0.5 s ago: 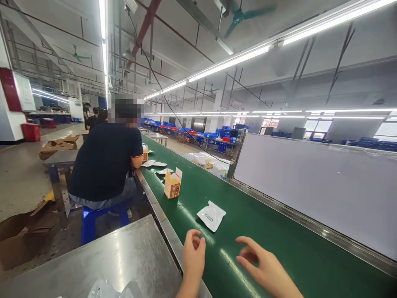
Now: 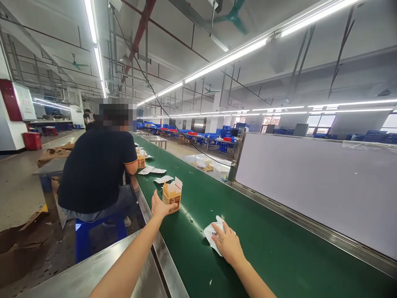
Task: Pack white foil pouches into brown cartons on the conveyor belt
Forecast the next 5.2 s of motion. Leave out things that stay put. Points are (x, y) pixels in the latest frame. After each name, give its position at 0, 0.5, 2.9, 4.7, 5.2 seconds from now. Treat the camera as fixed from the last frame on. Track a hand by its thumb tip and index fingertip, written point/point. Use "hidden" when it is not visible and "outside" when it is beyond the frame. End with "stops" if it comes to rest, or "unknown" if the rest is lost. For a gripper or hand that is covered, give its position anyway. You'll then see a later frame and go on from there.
white foil pouch: (214, 234) (236, 227) hidden hidden hidden
right hand: (215, 236)/(213, 226) (238, 228)/(239, 218) outside unknown

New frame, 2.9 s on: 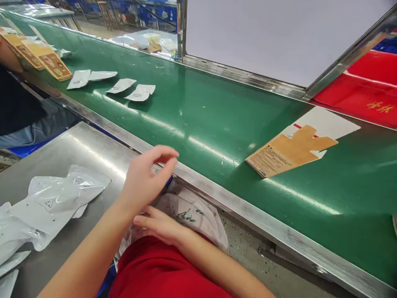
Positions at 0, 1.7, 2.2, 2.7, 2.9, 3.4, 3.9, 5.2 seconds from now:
pair of white foil pouches: (132, 89) (132, 89) (132, 89) (132, 89) (157, 95) (161, 102) outside outside
pair of white foil pouches: (89, 78) (89, 78) (89, 78) (89, 78) (106, 82) (136, 100) (25, 104) hidden

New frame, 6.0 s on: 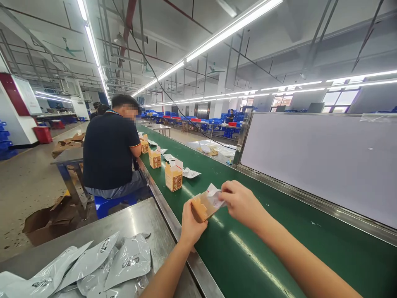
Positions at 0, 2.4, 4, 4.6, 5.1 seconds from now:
brown carton: (174, 177) (189, 187) (219, 245) hidden hidden
brown carton: (154, 158) (154, 158) (154, 158) (154, 158) (187, 193)
white foil pouch: (190, 173) (214, 199) (217, 248) hidden hidden
left hand: (204, 221)/(195, 201) (199, 207)/(188, 195) (217, 255)/(208, 231) (194, 206)/(176, 198) (192, 201)/(179, 190)
right hand: (228, 202)/(220, 207) (217, 197)/(214, 193) (223, 266)/(222, 266) unknown

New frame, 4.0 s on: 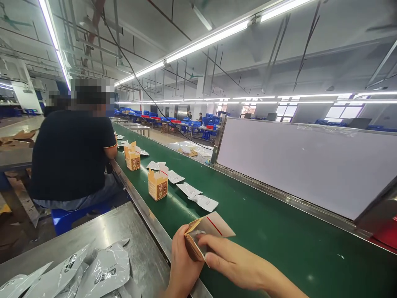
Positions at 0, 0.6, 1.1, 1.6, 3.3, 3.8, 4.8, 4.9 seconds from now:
brown carton: (158, 184) (158, 184) (172, 188) (202, 211) hidden hidden hidden hidden
brown carton: (133, 159) (133, 159) (133, 159) (133, 159) (133, 159) (158, 177) (242, 239) (244, 243)
white foil pouch: (205, 202) (205, 202) (205, 202) (253, 202) hidden hidden hidden hidden
white foil pouch: (189, 190) (189, 190) (189, 190) (189, 190) (189, 190) (244, 215) hidden hidden
left hand: (198, 249)/(190, 228) (176, 206)/(158, 199) (174, 201)/(161, 191) (195, 236)/(180, 217) (188, 223)/(182, 214) (160, 186)/(146, 177) (227, 268)/(216, 235) (234, 271)/(220, 238)

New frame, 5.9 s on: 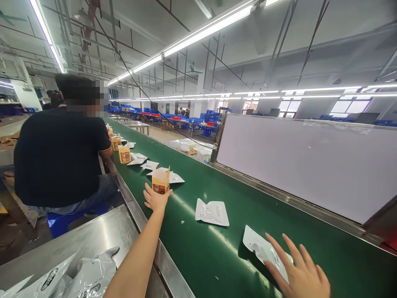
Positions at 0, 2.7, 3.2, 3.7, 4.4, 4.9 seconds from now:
white foil pouch: (212, 213) (221, 191) hidden hidden hidden hidden
bunch of white foil pouches: (176, 177) (187, 194) hidden hidden (115, 273) outside
crumpled white foil pouch: hidden (150, 175) (153, 184) (162, 183) (178, 205) outside
left hand: (170, 191)/(146, 185) (188, 199)/(184, 189) unknown
right hand: (268, 257)/(270, 240) (213, 193)/(220, 188) (150, 187)/(153, 181) (163, 183)/(165, 177) (175, 210)/(178, 203) outside

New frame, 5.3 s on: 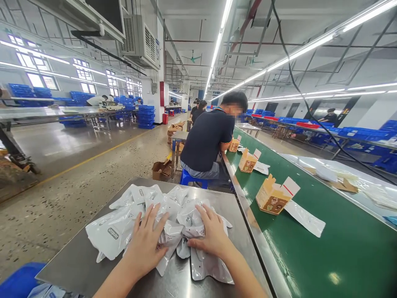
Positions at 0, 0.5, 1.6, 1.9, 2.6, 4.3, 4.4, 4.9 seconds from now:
brown carton: (274, 197) (274, 197) (274, 197) (274, 197) outside hidden hidden hidden
brown carton: (247, 161) (247, 161) (247, 161) (247, 161) (247, 161) (247, 161) (247, 161) (301, 221)
bunch of white foil pouches: (164, 228) (162, 241) hidden hidden hidden hidden hidden hidden
left hand: (160, 240)/(169, 215) (159, 258)/(165, 229) unknown
right hand: (190, 245)/(195, 208) (188, 242)/(188, 216) (178, 266)/(178, 240) (370, 289)/(353, 278) outside unknown

